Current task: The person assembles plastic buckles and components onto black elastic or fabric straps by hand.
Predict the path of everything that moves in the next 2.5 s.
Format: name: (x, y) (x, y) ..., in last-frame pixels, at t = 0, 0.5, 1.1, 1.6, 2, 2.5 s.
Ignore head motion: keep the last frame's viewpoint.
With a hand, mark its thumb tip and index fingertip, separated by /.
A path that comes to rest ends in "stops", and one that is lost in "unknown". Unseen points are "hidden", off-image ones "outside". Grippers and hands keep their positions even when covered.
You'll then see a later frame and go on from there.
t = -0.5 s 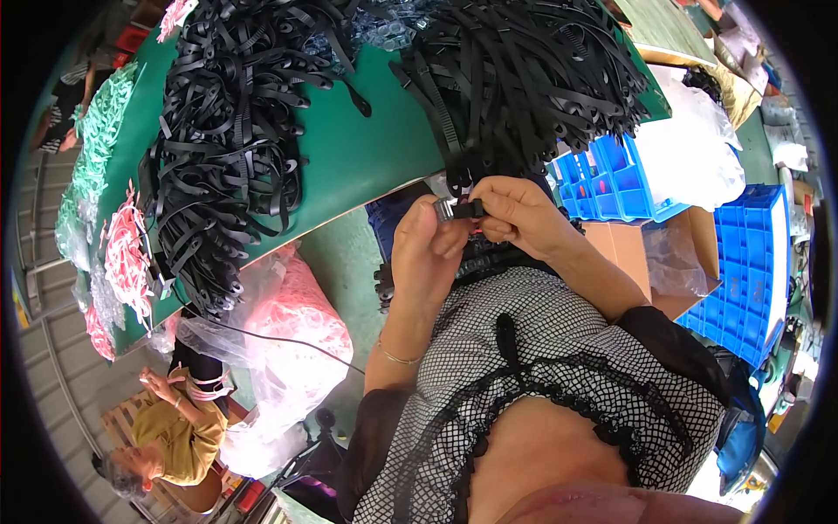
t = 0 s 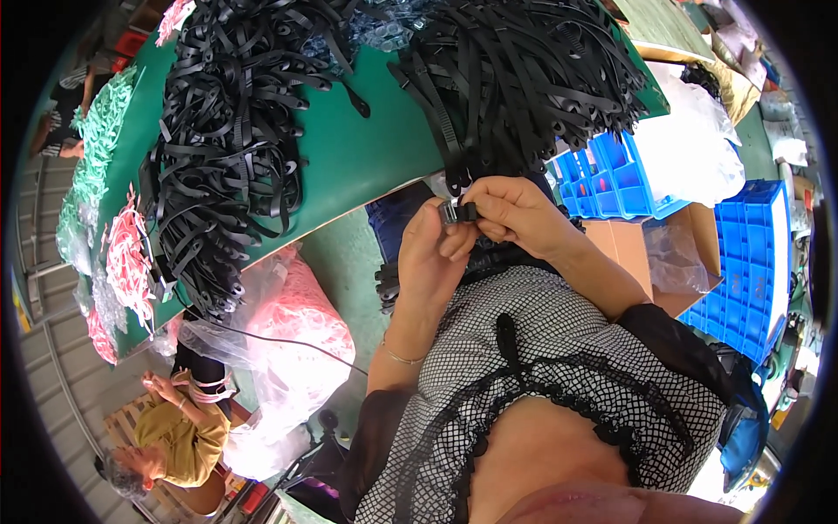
black elastic strap: (467, 212) (464, 215) (461, 211) (459, 223) (460, 227) (461, 229)
left hand: (418, 206)/(445, 229) (411, 206)/(443, 231) (446, 221)/(444, 215) (442, 223)/(451, 219) (443, 227)/(446, 232) (445, 235)/(443, 235)
right hand: (479, 196)/(466, 212) (478, 200)/(459, 209) (474, 216)/(474, 209) (466, 232)/(464, 214) (463, 242)/(455, 215) (465, 244)/(457, 219)

